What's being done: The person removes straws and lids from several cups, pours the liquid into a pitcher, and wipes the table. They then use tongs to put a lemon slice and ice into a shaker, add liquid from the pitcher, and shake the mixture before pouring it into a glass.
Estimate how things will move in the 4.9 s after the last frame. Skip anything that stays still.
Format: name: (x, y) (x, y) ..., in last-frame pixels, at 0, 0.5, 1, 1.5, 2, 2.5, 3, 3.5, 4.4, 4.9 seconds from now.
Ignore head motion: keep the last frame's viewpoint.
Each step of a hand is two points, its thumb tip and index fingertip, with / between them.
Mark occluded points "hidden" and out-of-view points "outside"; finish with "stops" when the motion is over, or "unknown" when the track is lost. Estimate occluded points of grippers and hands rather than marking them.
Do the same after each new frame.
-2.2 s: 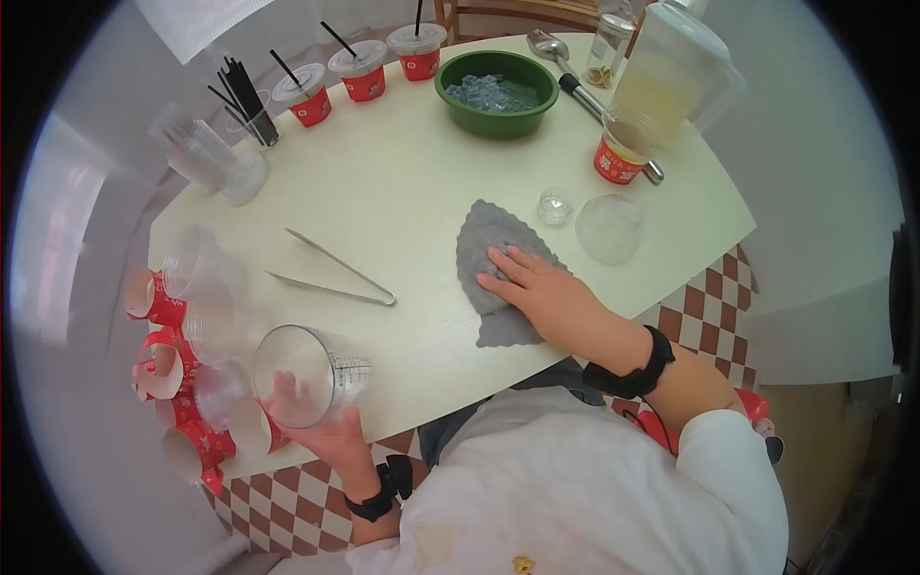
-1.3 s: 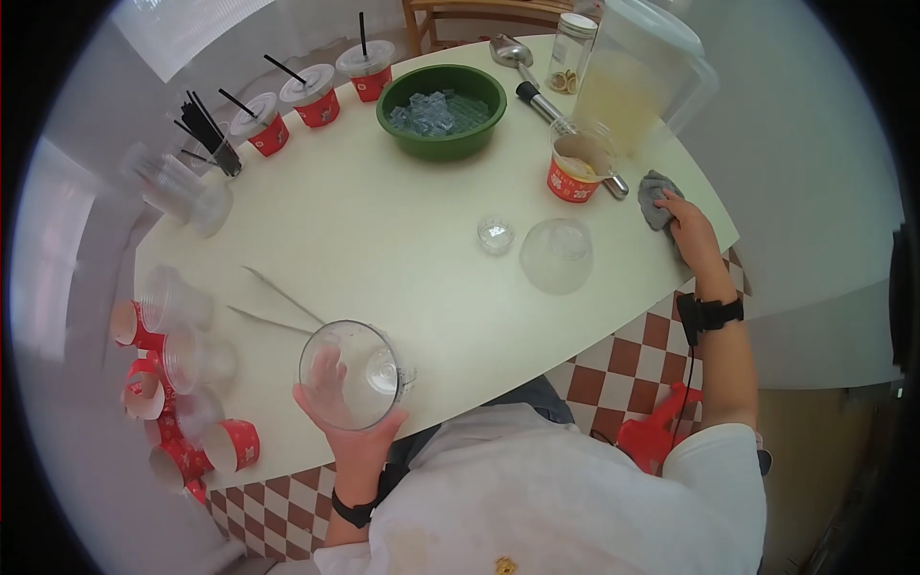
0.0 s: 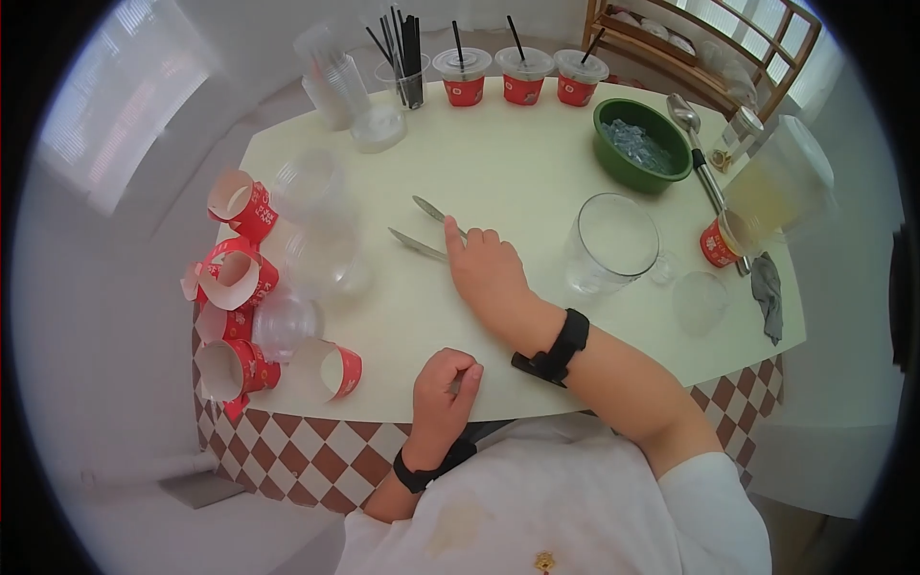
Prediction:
metal tongs: (431, 234) (754, 207) (767, 228) (762, 231) (763, 229) (758, 225) (734, 194) (694, 139) (686, 135) (653, 233)
lemon slice: hidden hidden hidden hidden hidden (730, 236) (653, 196) (601, 245) stops
left hand: (475, 368)/(470, 369) (484, 371)/(480, 372) (570, 355)/(564, 314) (579, 358)/(580, 327) (553, 367)/(553, 356) (549, 374)/(543, 376) stops
right hand: (469, 271)/(454, 225) (756, 257)/(770, 210) (794, 241)/(794, 232) (784, 241)/(786, 236) (785, 248)/(788, 236) (785, 233)/(783, 230) (767, 203)/(773, 188) (723, 145)/(721, 137) (715, 141)/(711, 134) (707, 226)/(697, 213)

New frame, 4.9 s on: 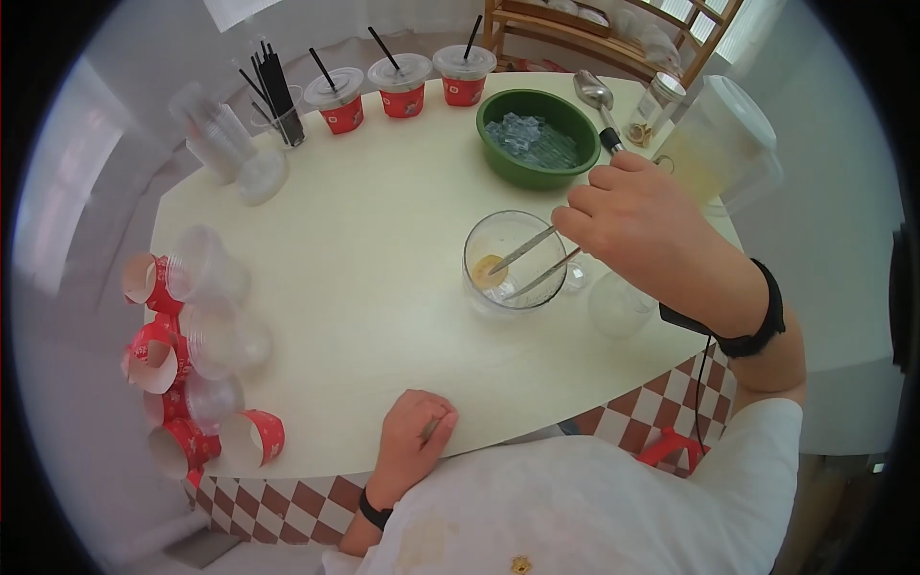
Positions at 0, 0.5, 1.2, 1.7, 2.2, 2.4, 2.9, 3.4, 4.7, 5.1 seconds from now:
metal tongs: (535, 260) (555, 117) (566, 127) (567, 238) (566, 119) (556, 127) (580, 127) (566, 216) (566, 144) (566, 144)
ice cube: hidden hidden hidden hidden hidden hidden (526, 130) (504, 291) hidden hidden
right hand: (606, 238)/(589, 226) (591, 116)/(586, 103) (606, 126)/(603, 119) (616, 236)/(609, 207) (602, 110)/(595, 107) (591, 117)/(586, 113) (620, 136)/(620, 116) (608, 222)/(606, 185) (767, 172)/(767, 174) (778, 155)/(767, 176)

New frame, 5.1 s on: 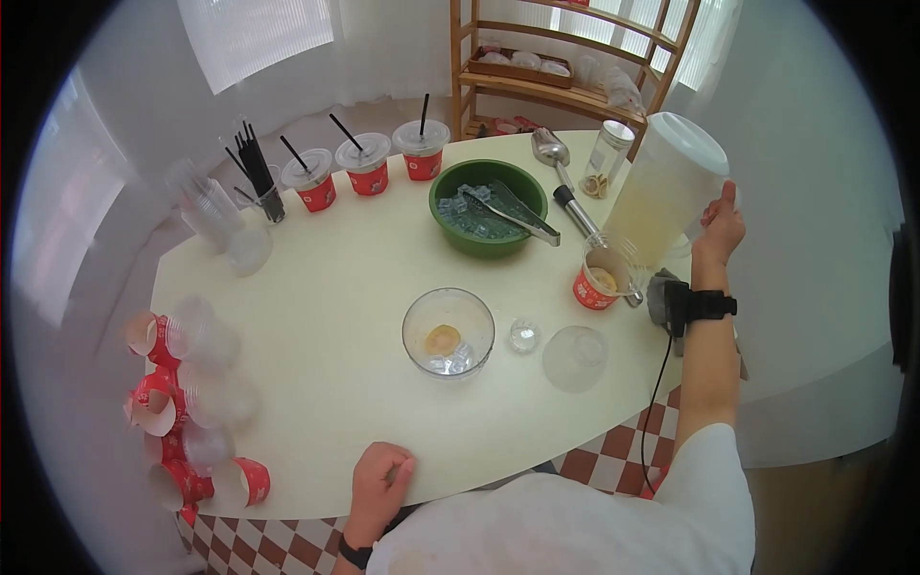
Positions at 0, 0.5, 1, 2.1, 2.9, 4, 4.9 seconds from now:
plastic pitcher with white lid: (664, 191) (744, 228) (640, 372) (505, 381) (585, 348) (689, 198) (666, 206)
left hand: (411, 463)/(405, 466) (412, 464)/(406, 468) (414, 474)/(404, 479) (416, 482)/(398, 488) (416, 480)/(398, 487) (412, 469)/(401, 476) (417, 472)/(406, 478)
right hand: (727, 180)/(719, 204) (848, 242)/(826, 266) (835, 311)/(777, 280) (717, 260)/(714, 282) (800, 264)/(748, 282) (751, 190)/(740, 212) (573, 352)/(595, 310)

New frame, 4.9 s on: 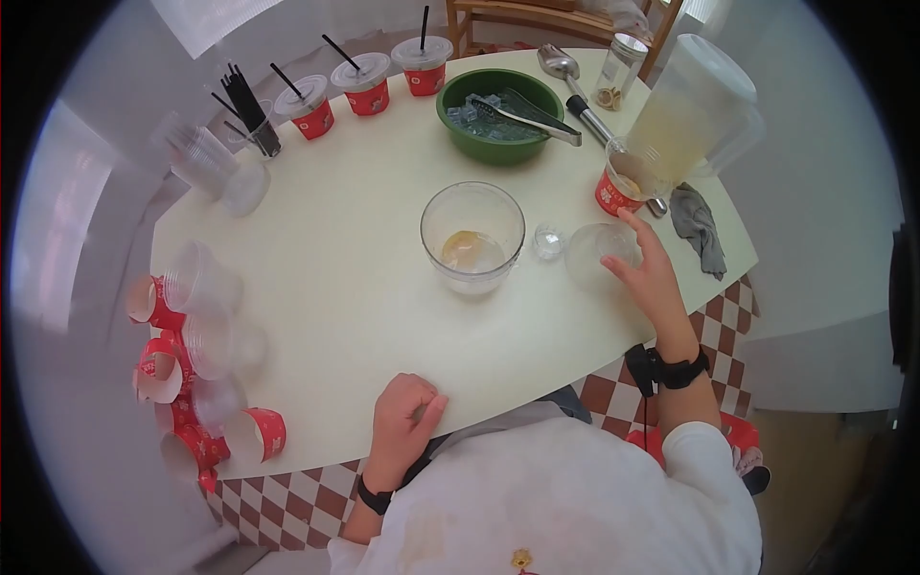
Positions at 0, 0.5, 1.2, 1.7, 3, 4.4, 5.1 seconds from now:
clear shaker body: (473, 239) (473, 239) (473, 239) (473, 239) (496, 243) (487, 273) (479, 251)
lemon slice: (463, 246) (463, 246) (463, 246) hidden (471, 248) (499, 279) (476, 258)
clear domed shaker lid: (599, 256) (490, 201) (471, 215) (485, 209) (540, 198) (588, 245) (548, 208)
small clear shaker cap: (548, 241) (548, 241) (548, 241) (563, 232) (578, 172) (675, 276) (603, 190)
left hand: (443, 399)/(432, 406) (446, 402)/(434, 409) (446, 403)/(436, 409) (445, 400)/(436, 407) (438, 272)/(462, 274) (402, 264)/(444, 230) (418, 269)/(457, 254)
right hand: (603, 257)/(623, 214) (501, 192)/(507, 149) (487, 211)/(495, 146) (556, 248)/(550, 211) (546, 191)/(560, 148) (642, 388)/(718, 281) (610, 227)/(637, 156)

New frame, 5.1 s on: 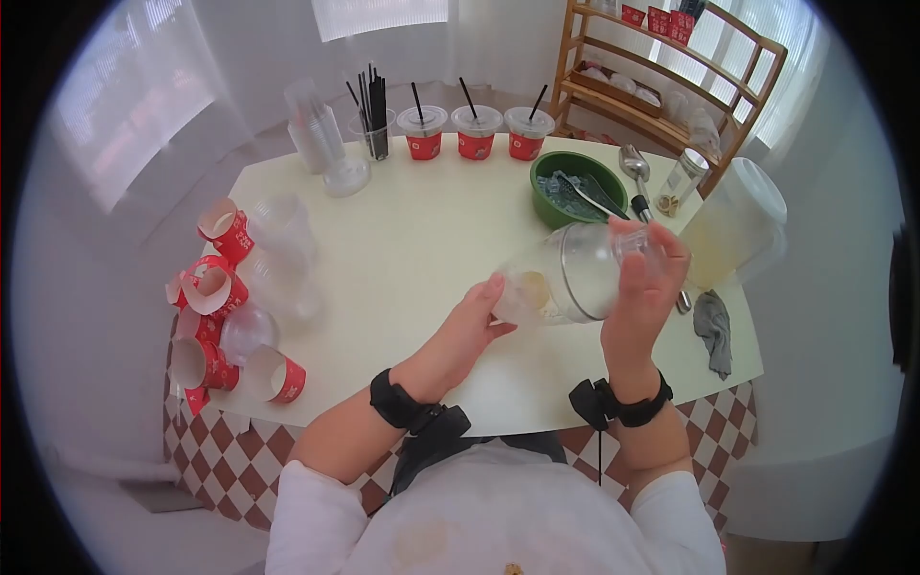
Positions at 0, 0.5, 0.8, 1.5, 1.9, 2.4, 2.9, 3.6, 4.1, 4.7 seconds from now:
clear shaker body: (543, 280) (558, 268) (526, 288) (570, 320) (554, 307) (573, 324) (531, 293) (506, 297) (521, 300) (521, 300)
lemon slice: (535, 290) (546, 258) (557, 291) (563, 288) (535, 300) (562, 302) hidden hidden hidden hidden
clear domed shaker lid: (598, 269) (645, 284) (572, 270) (672, 412) (635, 334) (666, 407) (564, 263) (521, 280) stops
small clear shaker cap: (641, 257) (706, 302) (613, 255) (727, 462) (688, 359) (715, 450) (590, 244) (531, 260) (620, 234) (584, 301)
left hand: (496, 279)/(521, 283) (488, 249)/(520, 239) (477, 279)/(506, 290) (496, 298)/(513, 251) (496, 284)/(515, 270) (499, 316)/(519, 267) (488, 294)/(514, 299) (477, 307)/(494, 301) (453, 387)/(464, 358) (456, 392)/(463, 375)
right hand: (640, 268)/(667, 233) (665, 306)/(715, 254) (598, 266)/(631, 231) (681, 472)/(745, 426) (656, 400)/(717, 333) (662, 505)/(753, 476) (564, 245)/(582, 212) (506, 273)/(523, 231) (595, 244)/(611, 217) (571, 321)/(579, 288)

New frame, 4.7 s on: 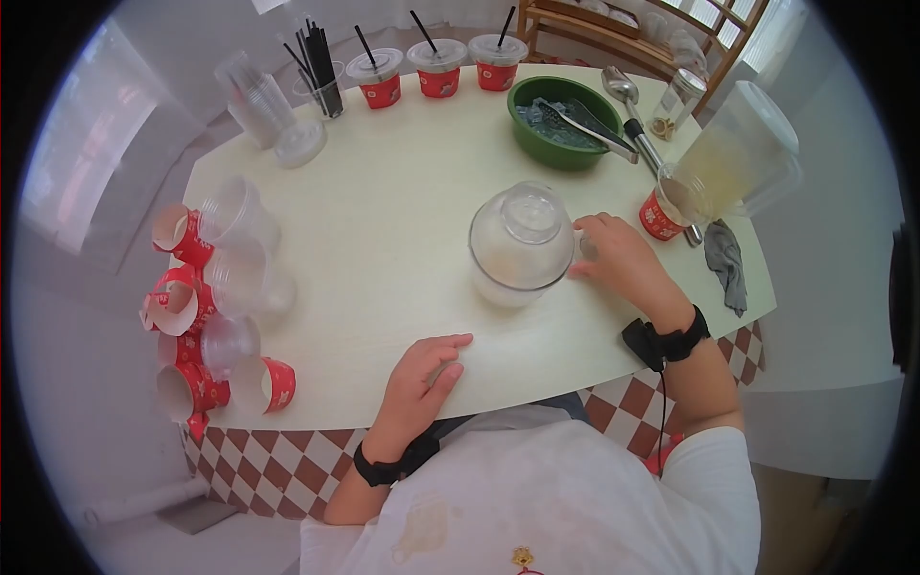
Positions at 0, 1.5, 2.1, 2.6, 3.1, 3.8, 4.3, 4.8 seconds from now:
clear shaker body: (515, 263) (515, 263) (515, 263) (515, 263) (515, 263) (520, 251) (521, 245) (521, 259)
clear domed shaker lid: (525, 230) (689, 226) (626, 276) (621, 264) stops
clear plastic cup: hidden (249, 280) (249, 280) (249, 280) (249, 280) (236, 279) (284, 292) (392, 295)
left hand: (459, 370)/(463, 349) (395, 383)/(395, 360) (406, 393)/(403, 398) (244, 414)/(244, 418) (218, 284)/(206, 286) (193, 270)/(200, 276) (237, 274)/(251, 292) (343, 278)/(335, 267)
right hand: (577, 268)/(582, 230) (746, 239)/(711, 208) (638, 314)/(674, 245) (644, 298)/(658, 246) (650, 297)/(687, 245) (513, 315)/(550, 208) (511, 296)/(542, 208) (525, 309)/(541, 210)

